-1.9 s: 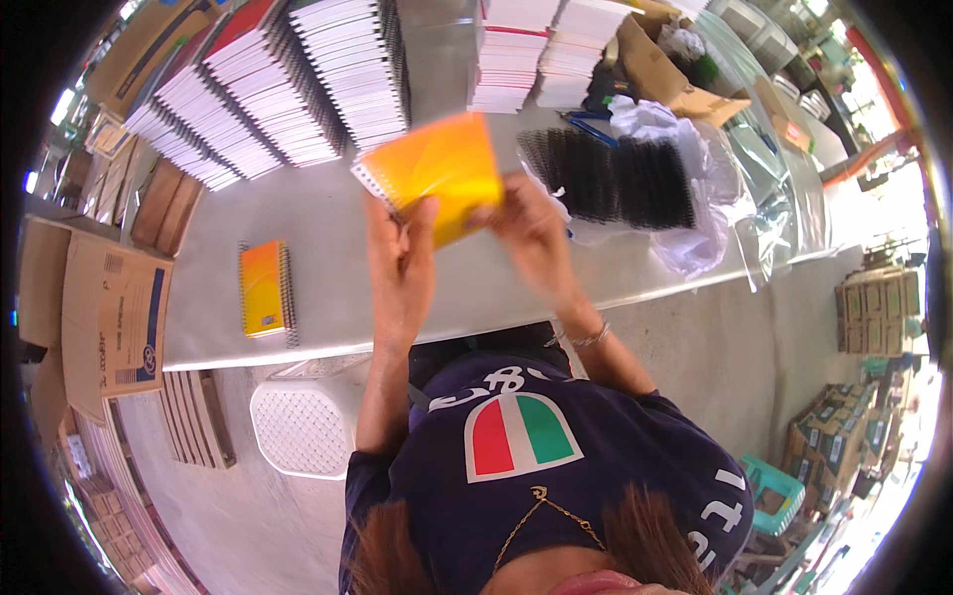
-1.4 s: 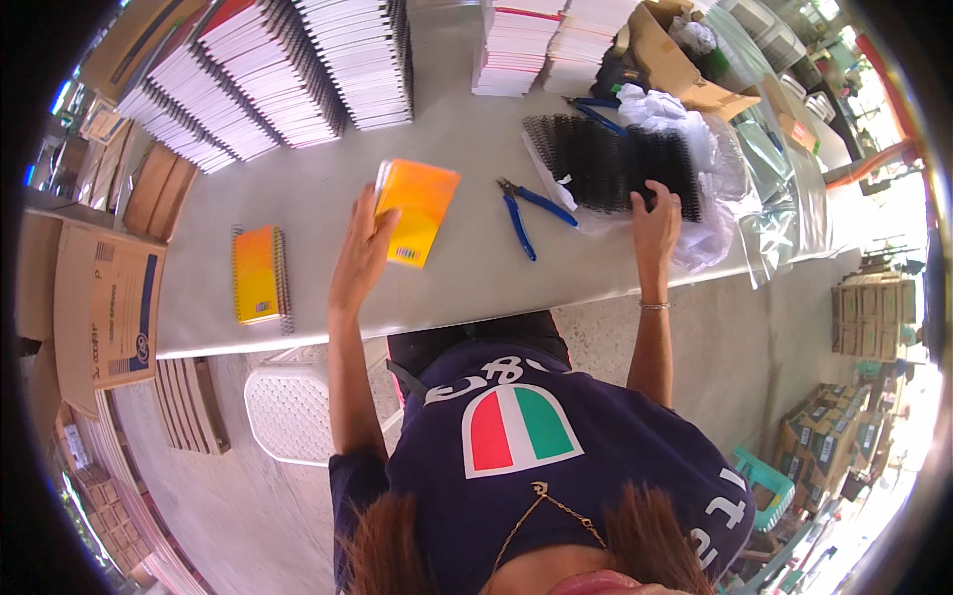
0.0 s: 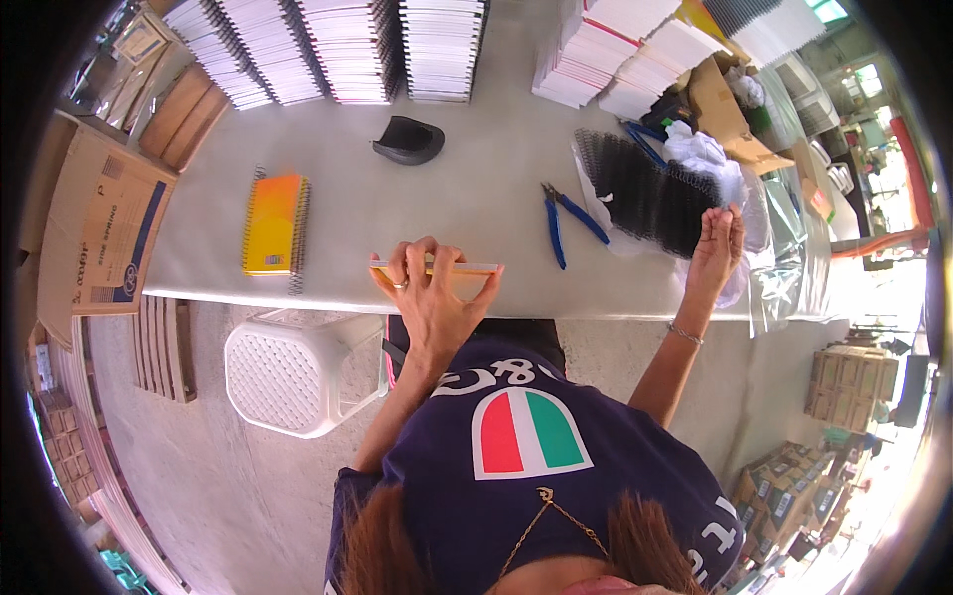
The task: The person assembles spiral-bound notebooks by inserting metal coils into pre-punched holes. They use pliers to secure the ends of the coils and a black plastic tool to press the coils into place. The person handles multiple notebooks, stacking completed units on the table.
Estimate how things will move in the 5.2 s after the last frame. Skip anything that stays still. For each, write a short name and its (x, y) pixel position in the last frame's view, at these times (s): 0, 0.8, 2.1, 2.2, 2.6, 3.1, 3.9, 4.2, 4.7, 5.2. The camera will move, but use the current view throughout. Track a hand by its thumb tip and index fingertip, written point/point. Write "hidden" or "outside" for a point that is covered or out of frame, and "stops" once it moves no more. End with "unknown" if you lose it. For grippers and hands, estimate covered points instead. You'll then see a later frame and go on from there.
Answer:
yellow-orange notebook: (439, 269) (434, 270) (437, 260) (437, 260) (435, 258) (408, 250) (428, 251) (430, 252) (421, 243) (428, 244)
black spiral coil: hidden (528, 262) (530, 250) (530, 247) (526, 243) (505, 265) (500, 286) (527, 289) (513, 276) (482, 273)
black plastic tool: (408, 141) (408, 141) (408, 141) (408, 141) (408, 141) (408, 141) (485, 242) (492, 247) (480, 232) (478, 243)
left hand: (495, 272)/(458, 260) (488, 276)/(467, 263) (478, 260)/(467, 246) (475, 259)/(466, 242) (456, 253)/(411, 222) (441, 265)/(391, 234) (460, 269)/(403, 212) (454, 266)/(397, 208) (460, 269)/(384, 194) (462, 271)/(383, 185)
right hand: (727, 219)/(729, 205) (511, 268)/(511, 253) (512, 252)/(508, 242) (511, 252)/(508, 241) (503, 243)/(504, 240) (423, 163)/(422, 138) (522, 287)/(507, 263) (508, 260)/(492, 236) (495, 278)/(480, 250) (495, 276)/(479, 247)

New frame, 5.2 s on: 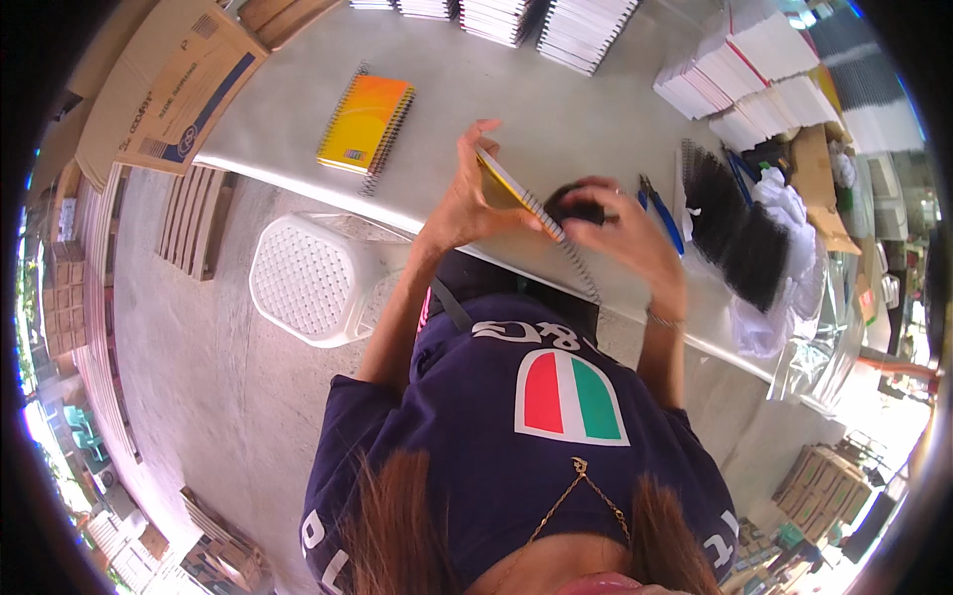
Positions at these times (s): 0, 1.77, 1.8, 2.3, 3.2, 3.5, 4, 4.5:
yellow-orange notebook: (517, 192) (535, 210) (531, 203) (556, 183) (569, 182) (567, 181) (465, 126) (363, 127)
black spiral coil: (560, 238) (551, 221) (549, 215) (566, 168) (568, 167) (567, 165) (464, 91) (388, 135)
black plastic tool: (573, 207) (541, 185) (545, 172) (570, 141) stops
blue-handled pliers: (657, 208) (657, 208) (657, 208) (645, 209) (522, 228) (526, 233) (627, 219) (643, 215)
left hand: (540, 230)/(491, 121) (535, 222)/(505, 123) (534, 222)/(506, 125) (523, 184)/(514, 159) (515, 182)/(526, 166) (507, 190)/(527, 166) (403, 134)/(409, 106) (394, 70)/(421, 63)
right hand: (577, 245)/(568, 212) (540, 193)/(536, 173) (539, 194)/(535, 172) (626, 211)/(659, 187) (513, 246)/(531, 199) (515, 251)/(531, 208) (613, 227)/(620, 201) (634, 219)/(643, 197)

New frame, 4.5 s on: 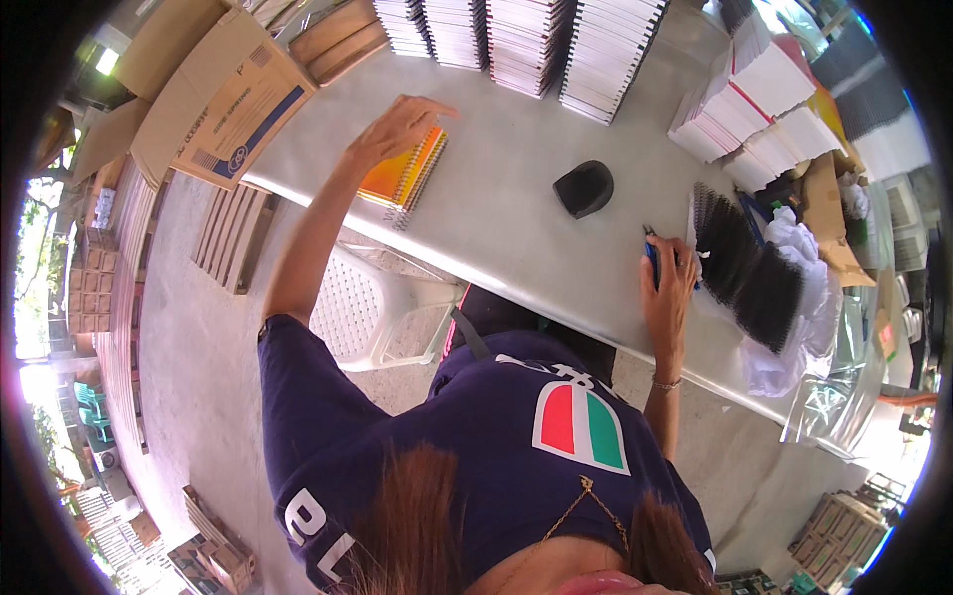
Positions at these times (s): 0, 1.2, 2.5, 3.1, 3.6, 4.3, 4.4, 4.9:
yellow-orange notebook: (399, 167) (419, 151) (395, 163) stops
yellow-orange notebook: hidden hidden (560, 246) (545, 260) (536, 254) (543, 247) (542, 247) (551, 239)
black spiral coil: hidden hidden hidden (786, 311) (688, 267) (628, 276) (630, 275) (626, 255)
left hand: (428, 115)/(453, 110) (434, 173)/(428, 118) (553, 247)/(570, 231) (581, 281)/(559, 259) (582, 278)/(564, 261) (589, 271)/(571, 247) (586, 266)/(570, 245) (561, 244)/(550, 210)
right hand: (647, 261)/(655, 239) (856, 216)/(860, 203) (739, 294)/(762, 296) (781, 310)/(785, 308) (677, 275)/(676, 259) (612, 276)/(612, 262) (611, 273)/(611, 258) (616, 259)/(615, 248)

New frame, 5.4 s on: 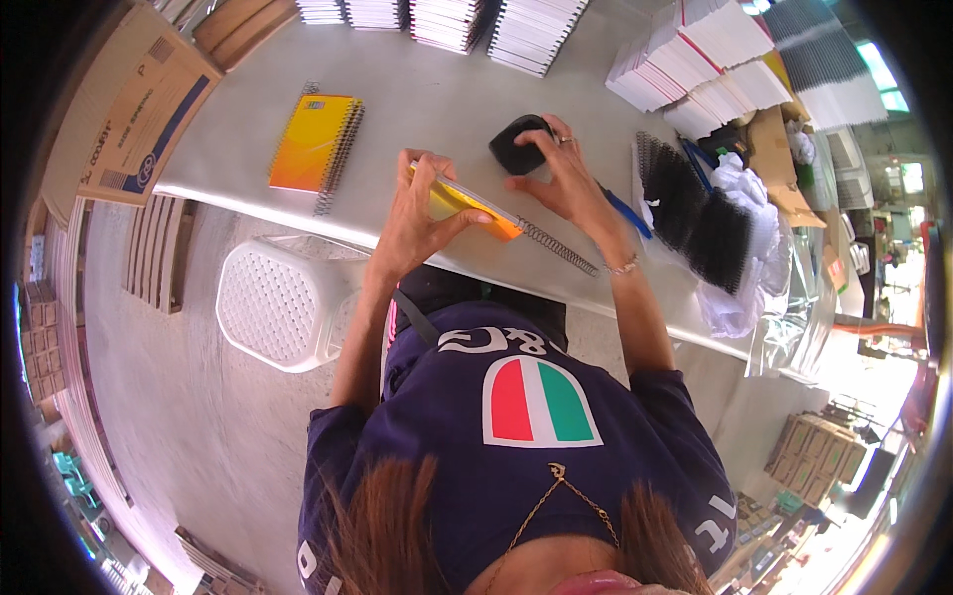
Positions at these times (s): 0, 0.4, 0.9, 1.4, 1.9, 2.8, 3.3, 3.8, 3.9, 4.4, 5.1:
yellow-orange notebook: (469, 204) (476, 210) (467, 214) (465, 212) (475, 227) (492, 220) (509, 198) (515, 199) (515, 198) (470, 187) (267, 112)
black spiral coil: (555, 245) (563, 264) (523, 261) (532, 273) (508, 252) (505, 217) (519, 182) (521, 187) (521, 185) (471, 161) (259, 76)
black plastic tool: (521, 144) (553, 213) (541, 249) (525, 237) (520, 212) (527, 154) (538, 157) stops
blue-handled pliers: (619, 207) (619, 207) (619, 207) (619, 207) (619, 207) (619, 207) (623, 216) (486, 251) (486, 252) (545, 235) (607, 207)
left hand: (489, 223)/(452, 174) (491, 226)/(448, 172) (487, 235)/(448, 185) (489, 241)/(451, 158) (488, 245)/(455, 156) (489, 223)/(466, 159) (471, 197)/(465, 183) (464, 210)/(473, 189) (458, 212)/(472, 189) (415, 200)/(422, 171) (212, 127)/(215, 112)
right hand: (519, 172)/(527, 148) (549, 246)/(546, 225) (563, 275)/(560, 251) (543, 258)/(545, 238) (540, 245)/(540, 223) (513, 194)/(529, 163) (596, 226)/(616, 201) (480, 261)/(485, 221) (479, 261)/(482, 222) (533, 239)/(532, 216) (597, 211)/(605, 195)

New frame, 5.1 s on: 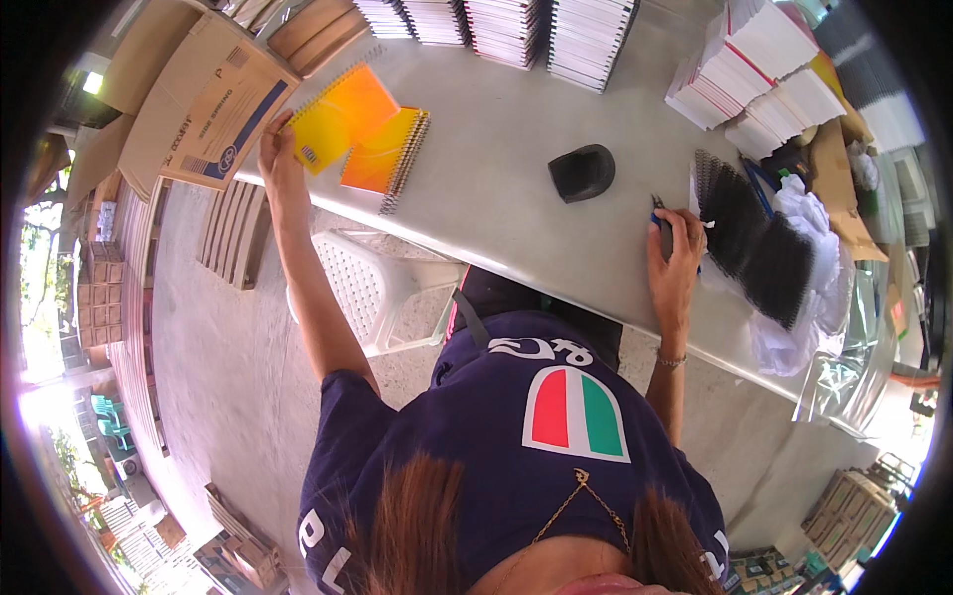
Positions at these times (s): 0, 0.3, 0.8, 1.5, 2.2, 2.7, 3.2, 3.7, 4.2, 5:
yellow-orange notebook: (341, 118) (372, 143) (386, 149) (385, 148) stops
yellow-orange notebook: hidden hidden hidden hidden hidden hidden hidden hidden (823, 66) (840, 84)
black spiral coil: (332, 85) (350, 120) (362, 131) (363, 131) (363, 125) (363, 123) (361, 125) (363, 119) (358, 129) (358, 129)
left hand: (289, 127)/(292, 114) (326, 155)/(321, 150) (344, 170)/(336, 163) (372, 196)/(366, 138) (352, 127)/(355, 112) (358, 130)/(364, 114) (341, 135)/(354, 131) (354, 124)/(364, 116) (333, 135)/(335, 120) (595, 183)/(601, 160)
right hand: (655, 230)/(663, 215) (654, 230)/(662, 216) (594, 171)/(594, 159) (409, 118)/(425, 121) (411, 158)/(432, 122) (405, 177)/(422, 139) (402, 217)/(405, 173) (411, 175)/(419, 132) (458, 136)/(469, 95) (843, 103)/(846, 108)

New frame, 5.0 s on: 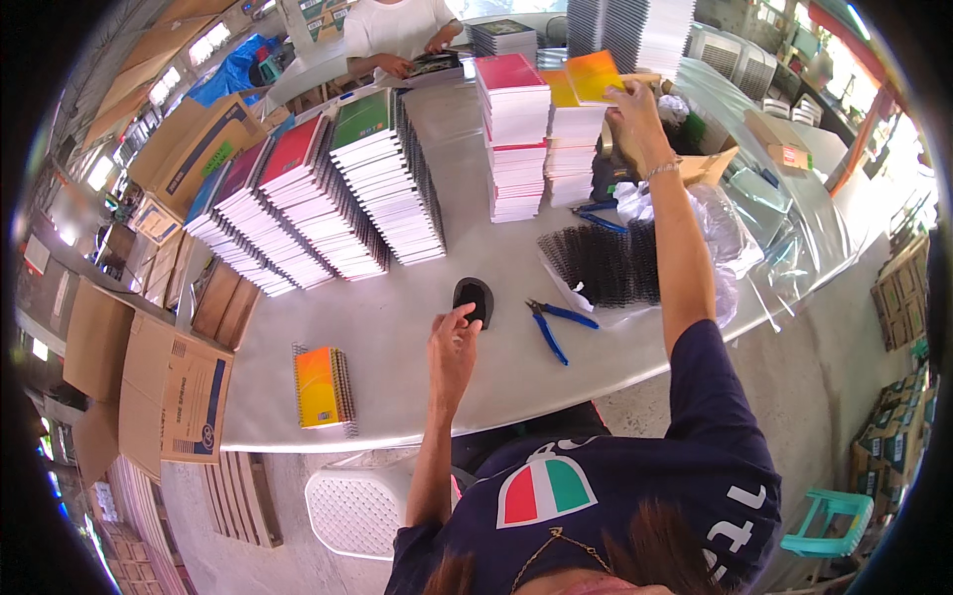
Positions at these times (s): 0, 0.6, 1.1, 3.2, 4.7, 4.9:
yellow-orange notebook: (594, 77) (470, 312) (460, 369) (468, 360) (446, 361) (448, 362)
black spiral coil: hidden hidden hidden (525, 338) (518, 377) (530, 368)
black plastic tool: (472, 302) (472, 302) (472, 302) (472, 302) (467, 304) (502, 332)
left hand: (480, 325)/(473, 305) (455, 328)/(444, 316) (485, 368)/(447, 357) (510, 351)/(472, 344) (467, 369)/(427, 346) (470, 367)/(425, 345)
right hand: (606, 88)/(611, 89) (606, 277)/(625, 255) (654, 278)/(666, 263) (521, 342)/(516, 332) (471, 320)/(470, 295) (502, 340)/(485, 334)

